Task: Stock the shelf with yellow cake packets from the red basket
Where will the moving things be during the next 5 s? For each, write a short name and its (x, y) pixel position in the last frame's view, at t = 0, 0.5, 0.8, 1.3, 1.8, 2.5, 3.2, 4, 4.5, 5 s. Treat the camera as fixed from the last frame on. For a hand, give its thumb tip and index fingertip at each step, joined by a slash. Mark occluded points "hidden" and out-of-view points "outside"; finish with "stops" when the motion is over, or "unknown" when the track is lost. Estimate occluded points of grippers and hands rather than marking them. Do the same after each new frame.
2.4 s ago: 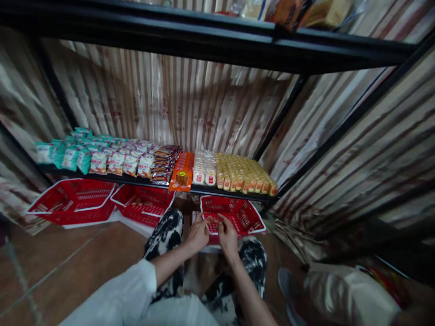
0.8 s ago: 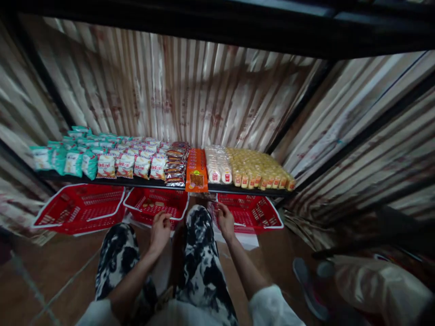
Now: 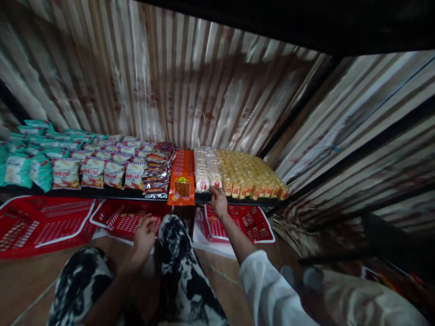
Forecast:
left hand: (152, 223)/(157, 221) (176, 210)/(182, 207) (210, 204)/(209, 194) (213, 189)/(200, 179) (211, 190)/(202, 179) (210, 188)/(205, 178) unknown
right hand: (214, 196)/(209, 187) (216, 193)/(212, 183) (219, 190)/(213, 185) (217, 178)/(211, 177) (196, 171)/(192, 170) (194, 161)/(189, 162) (170, 148)/(167, 146) (173, 153)/(171, 150) (188, 180)/(185, 176) (197, 188)/(195, 181)

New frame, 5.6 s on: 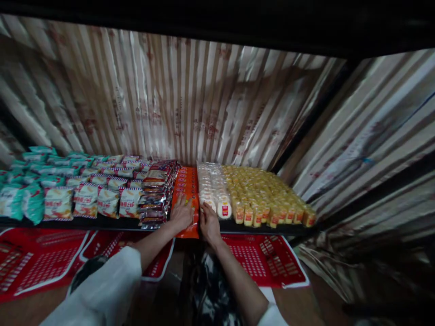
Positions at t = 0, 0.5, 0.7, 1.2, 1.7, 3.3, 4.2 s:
left hand: (192, 208)/(190, 200) (190, 216)/(188, 205) (191, 219)/(187, 204) (192, 219)/(190, 204) (192, 218)/(191, 204) (189, 218)/(189, 206) (186, 214)/(186, 205)
right hand: (202, 213)/(199, 206) (193, 214)/(189, 205) (186, 205)/(186, 199) (178, 203)/(179, 199) (179, 198)/(179, 192) (180, 200)/(176, 195) (194, 219)/(191, 211)

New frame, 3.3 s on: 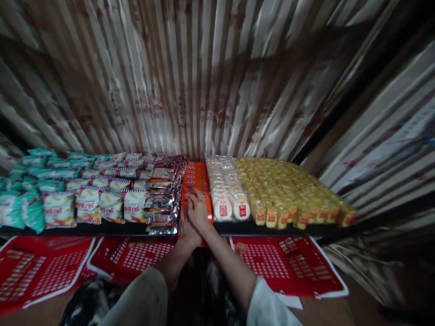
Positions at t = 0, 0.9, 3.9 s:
orange snack packet: (196, 216) (192, 216) (180, 219)
left hand: (202, 220)/(201, 206) (198, 219)/(198, 207) (167, 194)/(165, 178)
right hand: (191, 201)/(185, 195) (209, 225)/(205, 215) (166, 165)/(166, 166)

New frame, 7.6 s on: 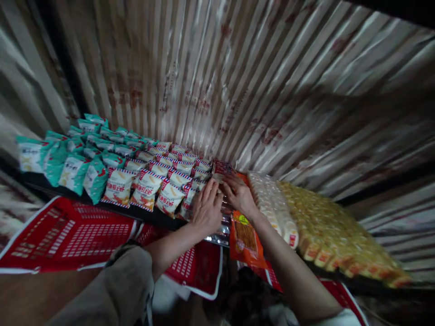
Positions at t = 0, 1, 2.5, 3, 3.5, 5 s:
left hand: (217, 209)/(222, 194) (178, 206)/(166, 185) (173, 204)/(167, 186) stops
right hand: (224, 183)/(220, 180) (192, 207)/(190, 195) (178, 175)/(179, 169) (180, 165)/(181, 166) (177, 160)/(180, 160) (179, 160)/(181, 159)

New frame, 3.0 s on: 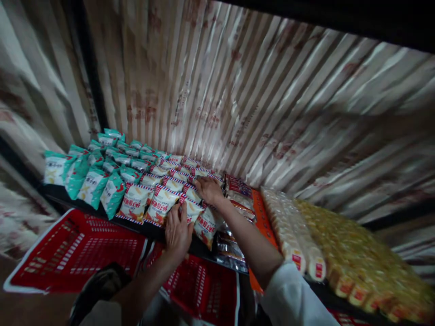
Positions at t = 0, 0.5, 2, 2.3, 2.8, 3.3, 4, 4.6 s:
orange snack packet: (258, 276) (258, 276) (258, 276) (258, 276) (258, 276) (258, 276) (262, 266) (269, 273)
left hand: (188, 221)/(185, 202) (188, 220)/(185, 202) (188, 221)/(185, 202) (188, 221)/(185, 202) (188, 220)/(184, 202) (189, 223)/(184, 203) (240, 277)/(254, 267) (265, 299)/(274, 286)
right hand: (195, 182)/(195, 182) (192, 176)/(193, 175) (193, 175)/(194, 174) (191, 171)/(191, 171) (175, 177)/(175, 178) (213, 205)/(205, 194) (263, 258)/(260, 243) (261, 259)/(258, 248)

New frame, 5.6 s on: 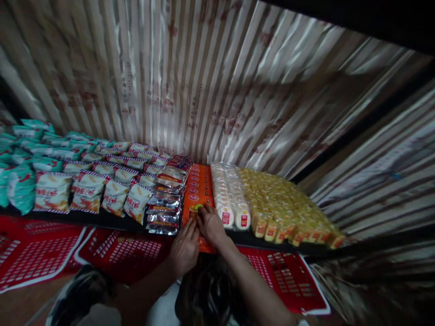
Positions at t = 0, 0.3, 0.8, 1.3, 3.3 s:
left hand: (197, 242)/(200, 227) (199, 241)/(201, 227) (204, 251)/(202, 232) (201, 249)/(202, 231) (202, 246)/(203, 230)
right hand: (199, 216)/(198, 210) (197, 204)/(194, 197) (190, 196)/(189, 191) (191, 198)/(193, 191) (193, 178)/(193, 170)

